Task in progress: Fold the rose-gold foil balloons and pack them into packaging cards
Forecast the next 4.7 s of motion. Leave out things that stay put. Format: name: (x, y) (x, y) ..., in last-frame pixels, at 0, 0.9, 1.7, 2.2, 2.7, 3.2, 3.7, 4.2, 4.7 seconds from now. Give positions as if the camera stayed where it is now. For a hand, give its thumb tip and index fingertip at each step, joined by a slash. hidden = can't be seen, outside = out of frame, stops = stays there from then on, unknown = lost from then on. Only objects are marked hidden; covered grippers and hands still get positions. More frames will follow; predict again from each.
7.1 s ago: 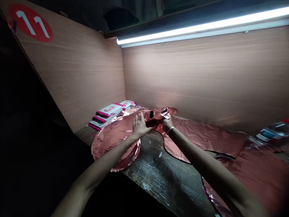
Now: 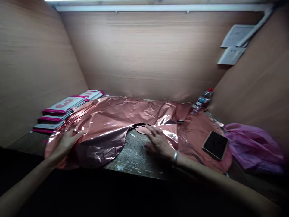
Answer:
rose-gold foil number balloon: (120, 124) (136, 113) (139, 114) (138, 112) (132, 117) (127, 122) stops
left hand: (85, 130)/(81, 133) (124, 115)/(125, 111) (124, 117)/(124, 112) unknown
right hand: (145, 144)/(142, 130) (171, 104)/(171, 104) (171, 106)/(171, 102) (181, 130)/(182, 121) (159, 144)/(157, 132) (156, 139)/(153, 135) (132, 109)/(133, 105) (129, 110)/(132, 106) (123, 106)/(127, 104)

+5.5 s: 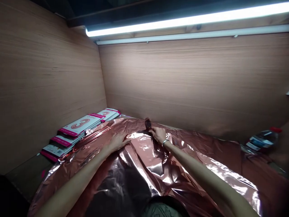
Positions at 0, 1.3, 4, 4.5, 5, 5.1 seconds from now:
rose-gold foil number balloon: (144, 160) (150, 162) (162, 165) (158, 168) (149, 165) (148, 166)
left hand: (130, 139)/(128, 137) (125, 145)/(121, 141) unknown
right hand: (150, 130)/(150, 131) (158, 136)/(163, 136) (166, 182)/(160, 165) outside/(112, 210) outside/(111, 215) outside/(112, 212)

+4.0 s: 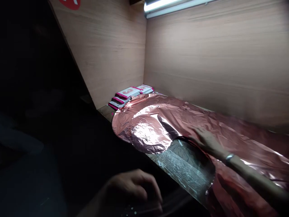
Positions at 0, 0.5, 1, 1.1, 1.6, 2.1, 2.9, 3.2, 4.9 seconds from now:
rose-gold foil number balloon: (190, 127) (187, 124) (180, 121) (179, 121) (178, 122) (181, 120) (183, 121) (183, 122) (230, 151)
left hand: (153, 198)/(162, 199) (140, 121)/(136, 123) (137, 120)/(132, 118) (138, 120)/(133, 118) (136, 112)/(141, 117) (130, 116)/(142, 118) (139, 120)/(141, 122) (143, 131)/(143, 128) (236, 144)/(237, 144)
right hand: (190, 136)/(187, 127) (152, 159)/(151, 137) (154, 144)/(150, 139) (153, 144)/(150, 139) (153, 149)/(150, 134) (153, 132)/(153, 135) unknown

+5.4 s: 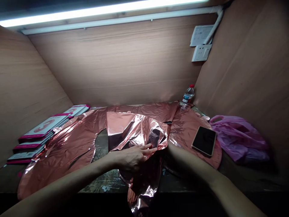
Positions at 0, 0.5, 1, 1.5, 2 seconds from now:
rose-gold foil number balloon: (140, 145) (138, 145) (139, 149) stops
left hand: (145, 172)/(151, 171) (144, 175)/(145, 177) (150, 178)/(148, 177) (127, 128)/(128, 122) (111, 111)/(113, 110)

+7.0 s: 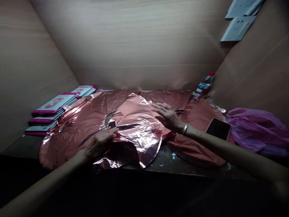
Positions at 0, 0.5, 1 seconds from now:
left hand: (114, 140)/(118, 136) (111, 126)/(118, 122) (131, 126)/(131, 116)
right hand: (155, 115)/(150, 109) (149, 146)/(142, 133) (150, 148)/(142, 133)

